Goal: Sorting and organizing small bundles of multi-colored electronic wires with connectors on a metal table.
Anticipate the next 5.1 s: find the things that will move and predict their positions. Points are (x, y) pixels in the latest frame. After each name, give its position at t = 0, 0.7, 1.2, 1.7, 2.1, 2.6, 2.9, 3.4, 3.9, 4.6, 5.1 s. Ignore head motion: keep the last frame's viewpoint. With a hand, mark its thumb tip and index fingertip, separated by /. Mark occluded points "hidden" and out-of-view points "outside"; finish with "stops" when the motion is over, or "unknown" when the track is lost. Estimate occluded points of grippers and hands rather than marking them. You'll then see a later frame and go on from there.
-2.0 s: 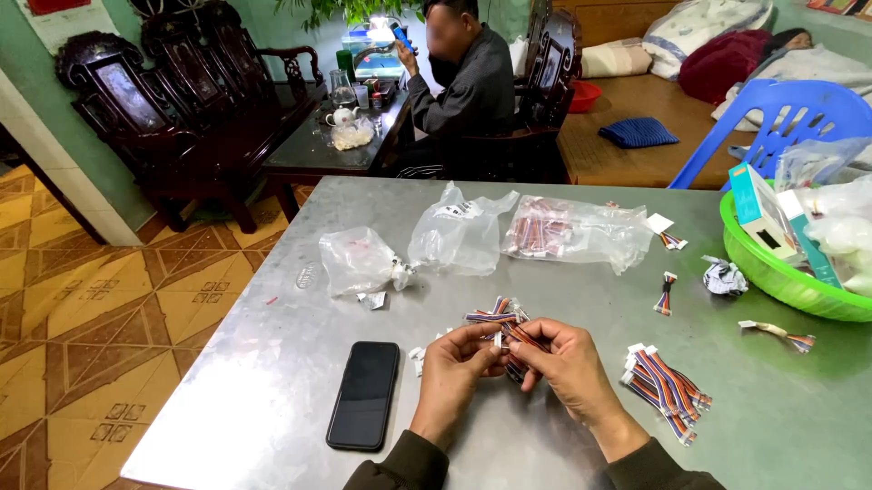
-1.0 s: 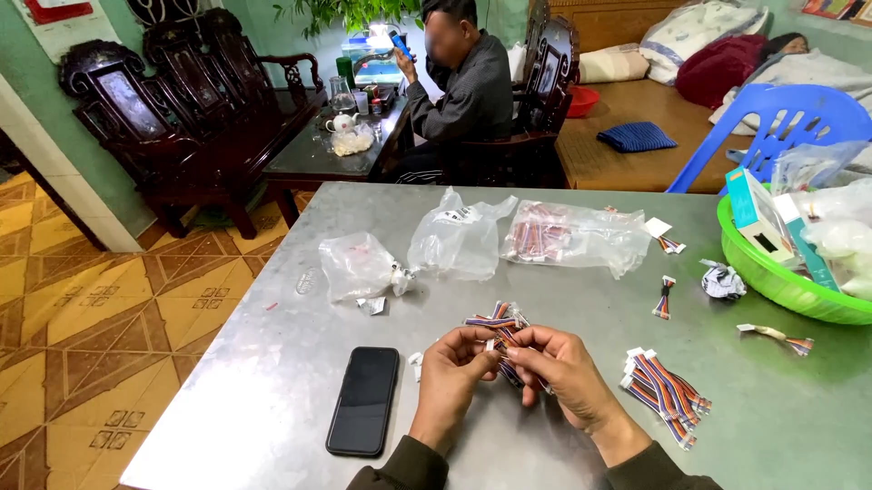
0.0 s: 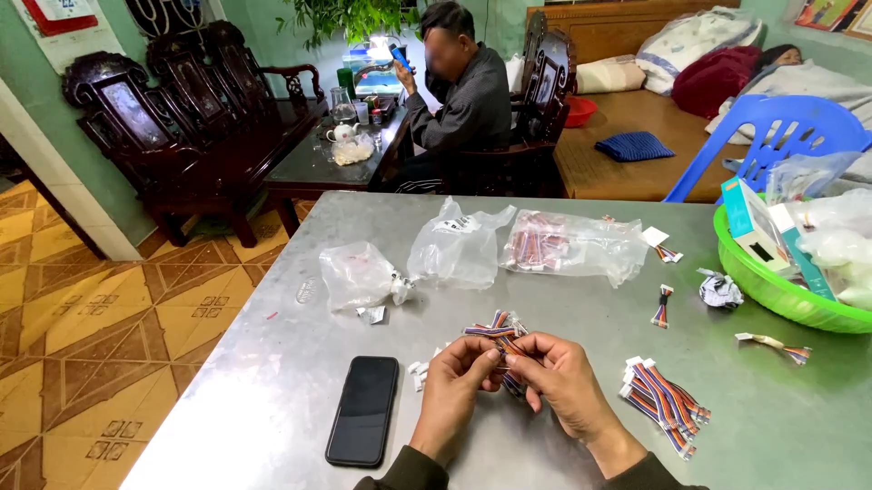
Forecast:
left hand: (496, 351)/(499, 358) (504, 360)/(505, 352) (506, 363)/(504, 347) stops
right hand: (506, 358)/(505, 364) (513, 355)/(513, 361) (521, 361)/(522, 367) (519, 364)/(527, 373) (519, 362)/(528, 373) (515, 356)/(513, 361) stops

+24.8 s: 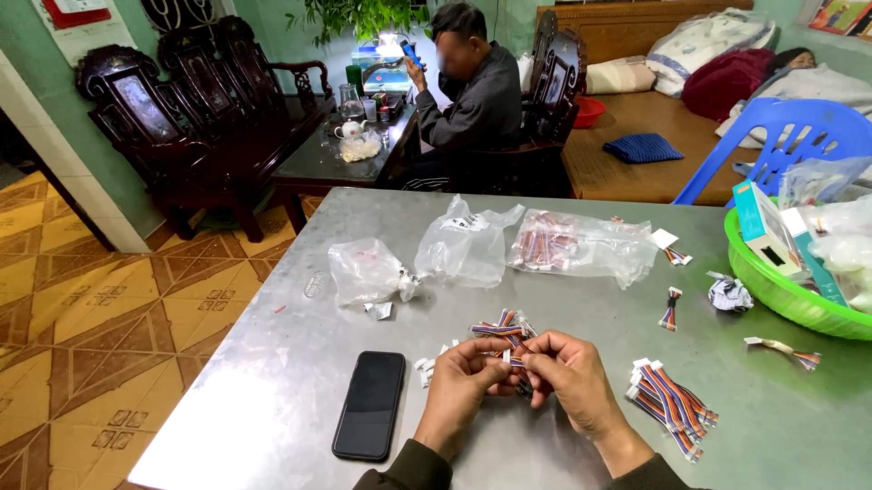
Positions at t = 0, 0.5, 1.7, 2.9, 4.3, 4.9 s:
right hand: (523, 357)/(520, 366) (519, 353)/(523, 367) (514, 353)/(517, 363) (514, 356)/(519, 364) (531, 337)/(511, 357) (511, 359)/(511, 365)

